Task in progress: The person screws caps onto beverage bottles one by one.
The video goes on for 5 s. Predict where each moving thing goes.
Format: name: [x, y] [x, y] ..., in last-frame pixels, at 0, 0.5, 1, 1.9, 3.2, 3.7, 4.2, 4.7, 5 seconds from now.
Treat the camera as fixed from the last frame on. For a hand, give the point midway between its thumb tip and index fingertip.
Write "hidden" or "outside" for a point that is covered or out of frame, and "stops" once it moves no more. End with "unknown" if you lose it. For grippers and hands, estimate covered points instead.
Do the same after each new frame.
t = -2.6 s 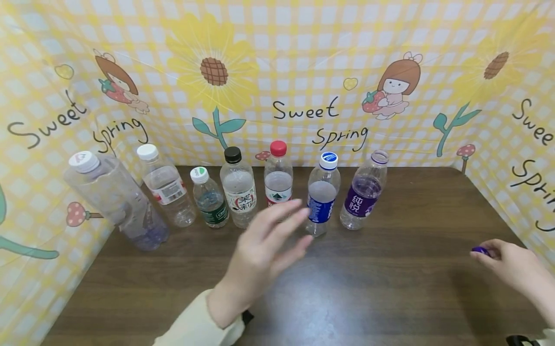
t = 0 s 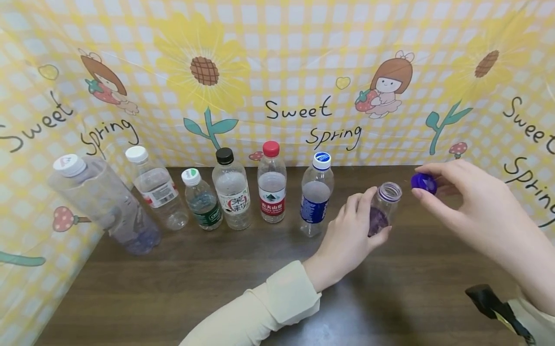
clear bottle with purple label: [376, 217] [354, 231] [311, 244] [283, 252] [278, 254] stops
purple bottle cap: [424, 183] [382, 191] [351, 198] [298, 211] [289, 219] stops
left hand: [371, 208] [348, 219] [307, 232] [280, 240] stops
right hand: [402, 183] [364, 192] [334, 199] [286, 212] [273, 225] [280, 216] [279, 222] stops

